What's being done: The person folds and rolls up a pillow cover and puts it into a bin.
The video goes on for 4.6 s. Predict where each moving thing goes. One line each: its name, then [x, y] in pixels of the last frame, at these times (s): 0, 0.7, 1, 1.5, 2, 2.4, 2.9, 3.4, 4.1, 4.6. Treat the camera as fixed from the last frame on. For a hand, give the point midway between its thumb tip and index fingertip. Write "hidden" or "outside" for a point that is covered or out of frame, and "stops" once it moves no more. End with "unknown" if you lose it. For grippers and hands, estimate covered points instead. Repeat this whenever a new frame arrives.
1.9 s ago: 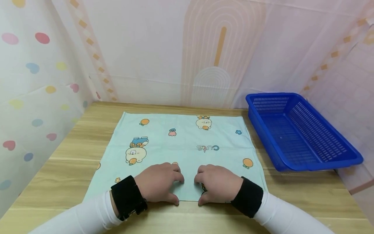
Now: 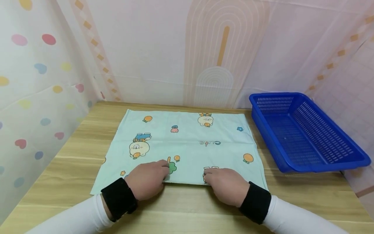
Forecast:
light green cartoon-print pillow cover: [183, 148] [185, 145] [185, 143] [181, 144] [178, 142] [177, 145] [177, 143] [178, 141] [178, 136] [177, 136]
left hand: [154, 180] [109, 174] [100, 170] [88, 160] [80, 147] [77, 147] [81, 140] [87, 129] [93, 116] [90, 116]
right hand: [202, 182] [243, 173] [253, 171] [250, 167] [250, 158] [252, 148] [249, 139] [248, 134] [245, 123] [244, 122]

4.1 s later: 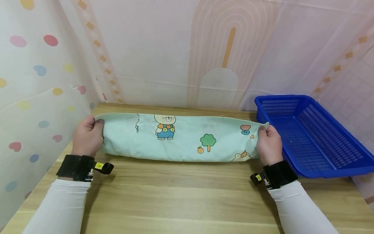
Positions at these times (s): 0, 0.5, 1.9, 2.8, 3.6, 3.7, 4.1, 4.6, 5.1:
left hand: [96, 118] [93, 119] [103, 125] [107, 134] [107, 122] [107, 122] [110, 125] [112, 126] [108, 132]
right hand: [251, 126] [249, 125] [240, 131] [236, 143] [239, 132] [239, 133] [241, 138] unknown

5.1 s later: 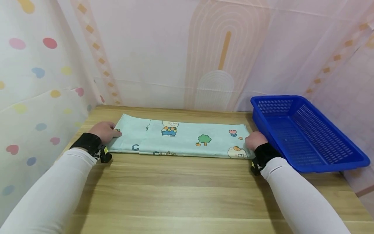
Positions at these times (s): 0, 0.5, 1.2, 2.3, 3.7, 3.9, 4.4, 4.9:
left hand: [111, 134] [110, 136] [108, 136] [121, 127] [171, 162] unknown
right hand: [240, 142] [242, 143] [243, 144] [233, 134] [183, 163] [189, 163] [209, 164] [222, 163]

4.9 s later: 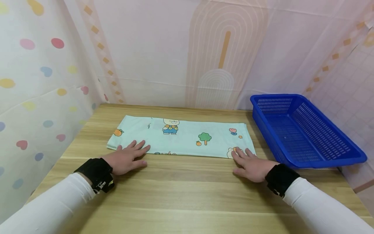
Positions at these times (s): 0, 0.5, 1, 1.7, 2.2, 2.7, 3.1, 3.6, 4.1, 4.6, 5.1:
left hand: [142, 153] [127, 148] [116, 143] [113, 144] [115, 146] [116, 150] [119, 154] [121, 153] [119, 136] [118, 128] [118, 128]
right hand: [222, 160] [223, 158] [222, 154] [221, 149] [222, 146] [222, 146] [221, 143] [223, 141] [177, 144] [120, 166] [112, 164]

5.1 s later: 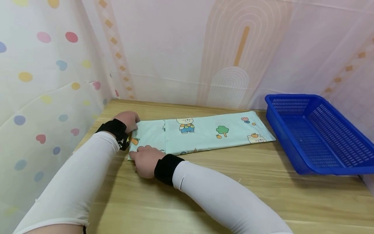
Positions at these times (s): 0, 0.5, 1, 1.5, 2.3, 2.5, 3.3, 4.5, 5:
right hand: [125, 161] [121, 161] [124, 164] [130, 159] [138, 161] [139, 161] [138, 161] [133, 161] [138, 161]

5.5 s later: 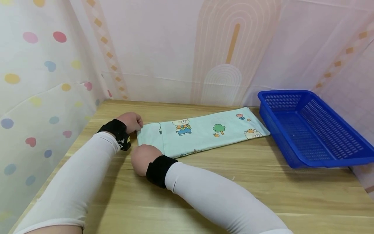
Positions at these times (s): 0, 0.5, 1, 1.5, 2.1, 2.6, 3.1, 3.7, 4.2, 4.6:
right hand: [132, 162] [133, 157] [136, 160] [140, 159] [138, 161] [139, 162] [139, 158] [144, 157] [146, 156] [142, 159]

